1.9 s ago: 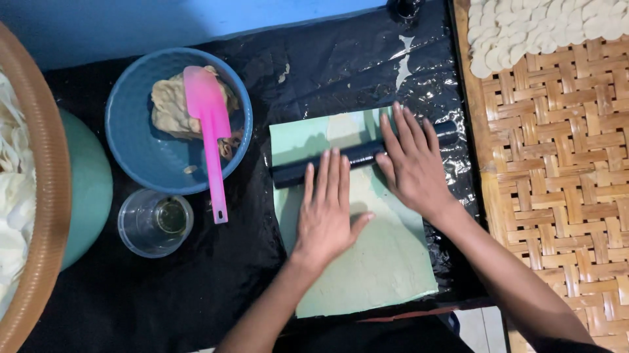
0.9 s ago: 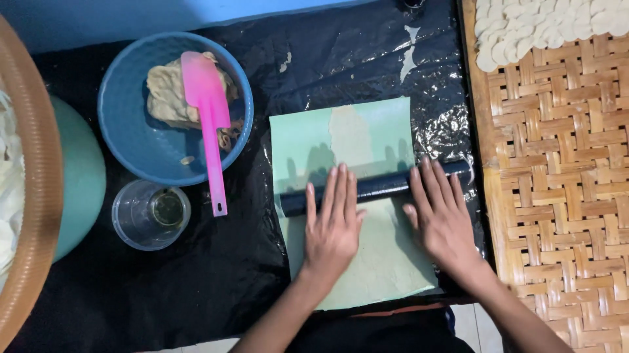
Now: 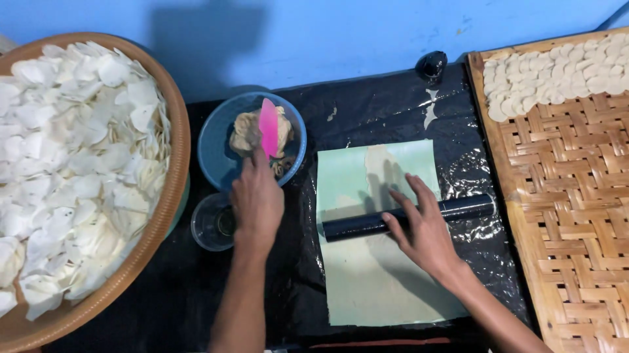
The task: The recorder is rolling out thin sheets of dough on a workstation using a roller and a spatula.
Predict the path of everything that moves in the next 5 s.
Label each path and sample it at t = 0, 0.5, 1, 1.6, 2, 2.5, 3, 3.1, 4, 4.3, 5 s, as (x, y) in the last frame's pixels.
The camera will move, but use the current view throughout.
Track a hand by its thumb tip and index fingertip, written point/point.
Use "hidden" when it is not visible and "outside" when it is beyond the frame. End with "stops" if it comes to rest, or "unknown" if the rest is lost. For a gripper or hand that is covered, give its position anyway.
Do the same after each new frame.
black rolling pin: (408, 218) (408, 218) (408, 218) (408, 218) (408, 218) (408, 218) (403, 218) (401, 215) (396, 185) (400, 215) (396, 199)
pink spatula: (265, 155) (252, 156) (274, 145) (267, 160) (278, 165) (264, 161) (259, 172) stops
small piece of dough: hidden hidden hidden hidden (305, 128) (410, 145) (443, 196) (441, 197) (409, 215) (408, 208) (405, 192)
left hand: (266, 170)/(255, 145) (246, 155)/(245, 160) (268, 133)/(265, 138) (270, 167)/(256, 167) (271, 186)/(251, 193) (256, 185)/(248, 173) (387, 235)/(379, 208) (387, 232)/(378, 205) (371, 217)/(359, 187) (384, 235)/(380, 206) (393, 189)/(373, 155)
right hand: (386, 219)/(395, 191) (300, 153)/(316, 127) (298, 155)/(298, 130) (298, 156)/(300, 130) (303, 142)/(319, 109) (410, 152)/(414, 142) (448, 202)/(444, 191) (449, 201)/(447, 188) (414, 232)/(415, 212) (440, 215)/(446, 197) (424, 173)/(428, 147)

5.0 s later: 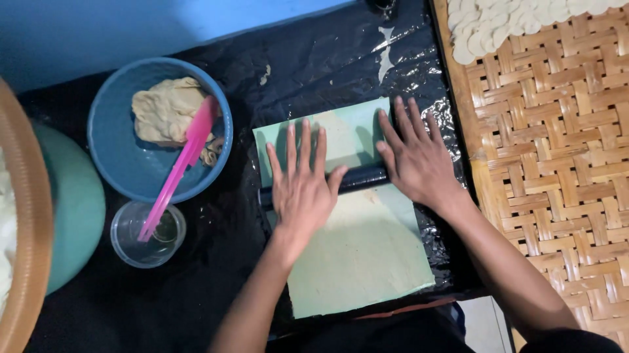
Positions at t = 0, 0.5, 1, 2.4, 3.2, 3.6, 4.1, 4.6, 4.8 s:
black rolling pin: (350, 180) (352, 195) (353, 189) (350, 189) (350, 174) (352, 196) (347, 165) (345, 148) (351, 165)
left hand: (345, 167)/(317, 127) (350, 214)/(340, 182) (356, 197)/(333, 157) (358, 186)/(327, 152) (351, 190)/(348, 159) (354, 211)/(342, 184) (348, 148)/(325, 112) (346, 119)/(315, 82) (360, 177)/(345, 144)
right hand: (380, 144)/(383, 108) (397, 185)/(403, 153) (394, 176)/(400, 141) (380, 178)/(391, 136) (375, 126)/(382, 99) (394, 191)/(401, 158) (379, 138)/(384, 101) (369, 110)/(369, 99) (380, 125)/(380, 115)

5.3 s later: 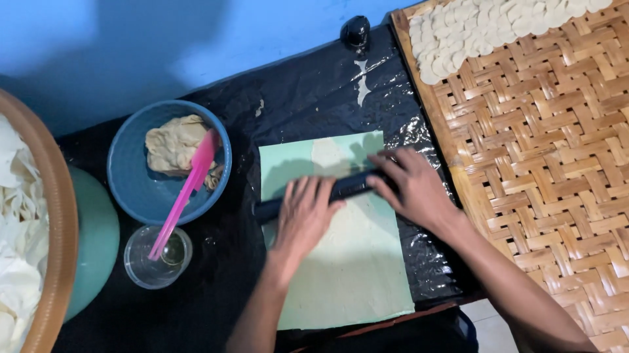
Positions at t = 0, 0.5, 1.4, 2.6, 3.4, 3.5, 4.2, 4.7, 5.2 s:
black rolling pin: (339, 190) (333, 171) (330, 169) (323, 153) (342, 201) (340, 190) (332, 176) (345, 180) (345, 180)
pink spatula: (187, 191) (187, 191) (187, 191) (187, 191) (187, 191) (187, 191) (188, 184) (161, 179) (168, 174)
left hand: (344, 205)/(332, 180) (334, 158)/(315, 131) (341, 181)/(334, 151) (330, 168)/(323, 140) (362, 239)/(332, 200) (357, 221)/(329, 183) (207, 177)/(182, 170) (150, 186)/(151, 188) (173, 167)/(172, 171)
right hand: (371, 180)/(374, 156) (363, 148)/(364, 118) (369, 127)/(372, 113) (364, 92)/(368, 80) (376, 195)/(387, 159) (372, 177)/(383, 141) (352, 150)/(356, 124) (226, 178)/(235, 135) (219, 175)/(223, 133)

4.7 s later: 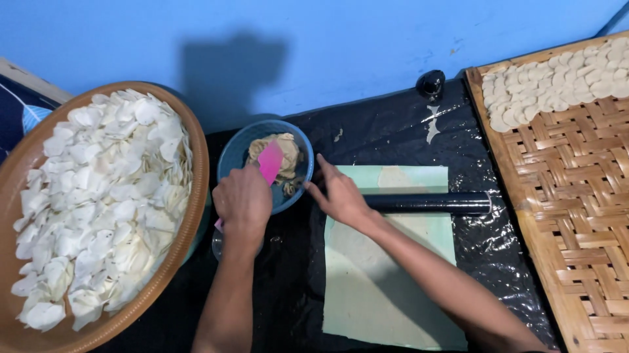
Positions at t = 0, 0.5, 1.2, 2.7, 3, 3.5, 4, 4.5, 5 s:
black rolling pin: (409, 203) (409, 203) (409, 203) (401, 200) (396, 193) (395, 190) (415, 242) (415, 225) (412, 223)
pink spatula: (255, 179) (262, 176) (267, 179) (267, 193) stops
small piece of dough: hidden hidden hidden (448, 224) (432, 237) (435, 230) (440, 226) (445, 221) (445, 221)
left hand: (253, 179)/(253, 182) (272, 169)/(269, 172) (279, 165)/(273, 169) (388, 213)/(389, 188) (381, 212)/(380, 185) (374, 214)/(368, 186) (408, 260)/(408, 230) (414, 222)/(395, 188) (420, 240)/(419, 209)
right hand: (308, 185)/(320, 152) (301, 183)/(310, 151) (302, 186)/(314, 154) (448, 234)/(453, 222) (435, 250)/(434, 238) (453, 244)/(447, 233) (470, 229)/(473, 206) (453, 199)/(460, 173) (457, 193)/(462, 169)

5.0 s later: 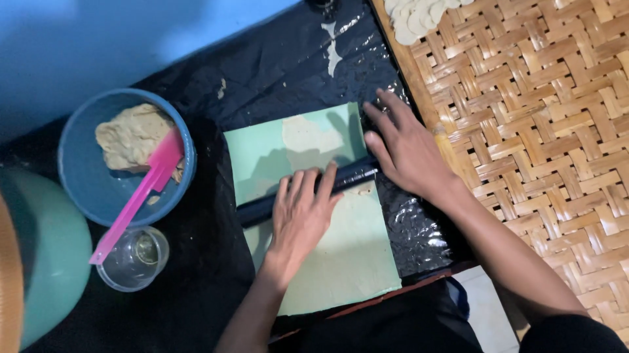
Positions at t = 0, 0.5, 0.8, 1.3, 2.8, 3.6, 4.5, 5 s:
black rolling pin: (326, 183) (341, 209) (346, 226) (344, 208) (340, 195) (341, 195) (319, 149) (319, 143)
left hand: (340, 198)/(331, 165) (344, 230)/(346, 198) (341, 243)/(345, 214) (350, 221)/(338, 190) (350, 207)/(328, 175) (345, 212)/(333, 183) (330, 111)/(295, 77) (328, 155)/(323, 123)
right hand: (368, 137)/(370, 104) (379, 197)/(390, 153) (393, 230)/(397, 192) (380, 197)/(385, 156) (376, 176)/(380, 138) (376, 186)/(386, 145) (345, 90)/(347, 56) (365, 63)/(362, 59)

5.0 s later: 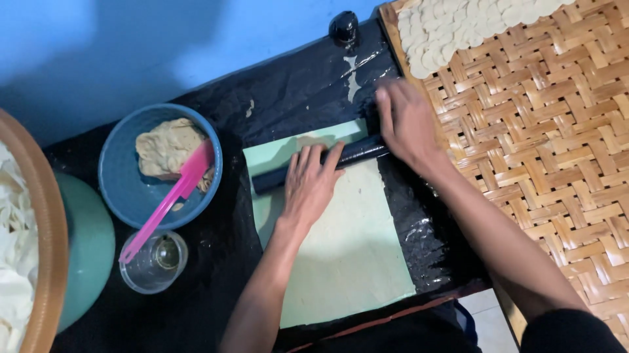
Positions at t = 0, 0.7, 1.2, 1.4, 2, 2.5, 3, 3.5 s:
black rolling pin: (336, 160) (340, 188) (341, 199) (342, 204) (331, 165) (338, 198) (331, 170) (345, 224)
left hand: (344, 171)/(341, 141) (349, 181)/(330, 152) (354, 206)/(328, 174) (356, 214)/(329, 180) (330, 126)/(296, 97) (334, 222)/(342, 191) (341, 152)/(315, 122) (341, 240)/(347, 210)
right hand: (383, 91)/(379, 88) (373, 163)/(377, 130) (379, 192)/(384, 154) (380, 195)/(387, 158) (358, 109)/(366, 80) (377, 187)/(386, 150) (360, 137)/(365, 105) (401, 223)/(400, 195)

